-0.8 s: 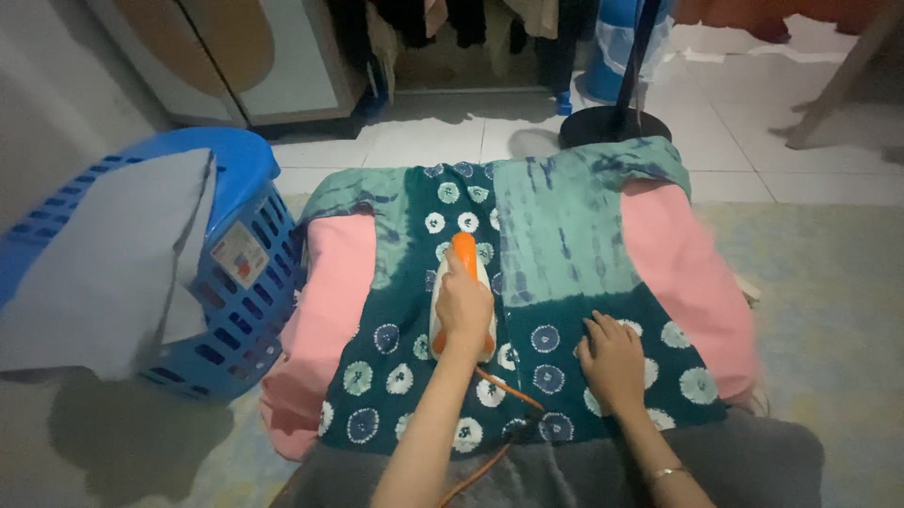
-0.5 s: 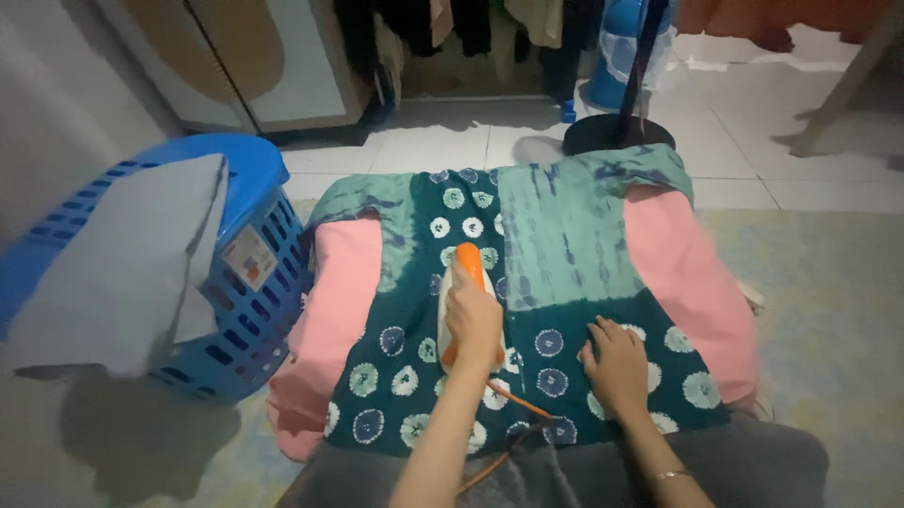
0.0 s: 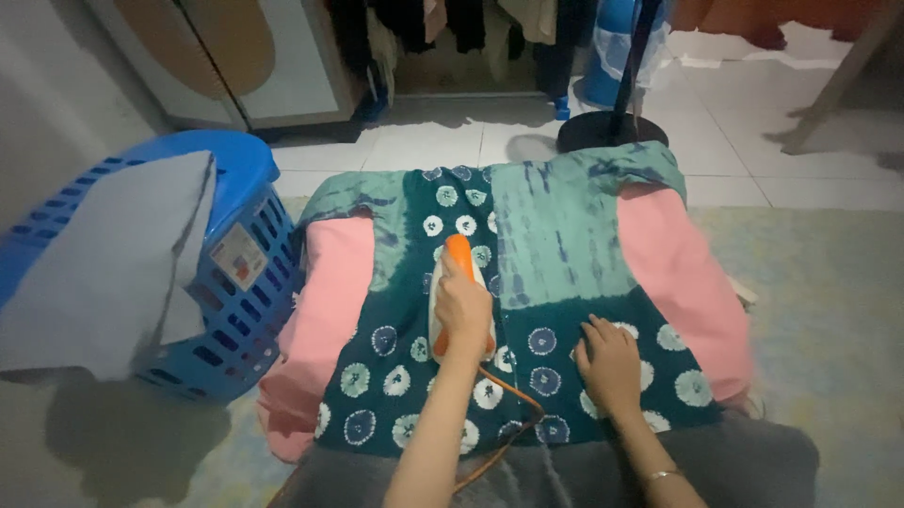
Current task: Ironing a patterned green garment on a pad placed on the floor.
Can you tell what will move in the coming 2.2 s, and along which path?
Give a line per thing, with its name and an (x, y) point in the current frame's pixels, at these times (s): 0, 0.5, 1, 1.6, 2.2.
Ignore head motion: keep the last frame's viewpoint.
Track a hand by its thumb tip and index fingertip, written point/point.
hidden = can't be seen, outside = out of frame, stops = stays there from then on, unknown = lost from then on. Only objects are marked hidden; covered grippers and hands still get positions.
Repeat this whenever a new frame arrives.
orange and white iron: (460, 295) (454, 284) (459, 296) (475, 317) (423, 358)
left hand: (467, 284)/(440, 251) (463, 271)/(430, 235) (465, 283)/(438, 251) (476, 305)/(451, 271) (426, 333)/(404, 300)

